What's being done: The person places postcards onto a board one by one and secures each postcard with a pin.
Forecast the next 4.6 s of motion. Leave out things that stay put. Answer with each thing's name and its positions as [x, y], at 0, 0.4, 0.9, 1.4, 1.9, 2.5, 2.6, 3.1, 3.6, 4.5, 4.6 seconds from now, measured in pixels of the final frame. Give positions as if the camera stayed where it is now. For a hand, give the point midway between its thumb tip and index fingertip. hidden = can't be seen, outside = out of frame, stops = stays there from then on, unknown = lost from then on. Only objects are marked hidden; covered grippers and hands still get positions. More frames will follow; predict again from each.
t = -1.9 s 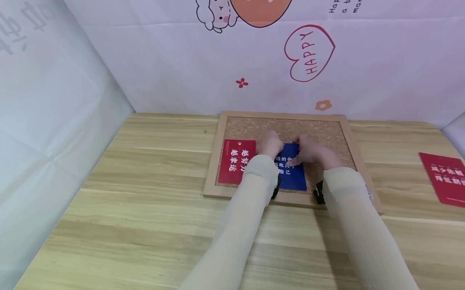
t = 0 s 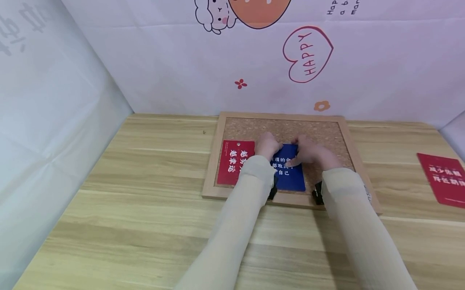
left hand: [284, 146] [284, 146] [284, 147] [285, 140] [282, 139] [282, 131] [280, 127] [262, 117] [246, 117] [228, 125] [226, 125]

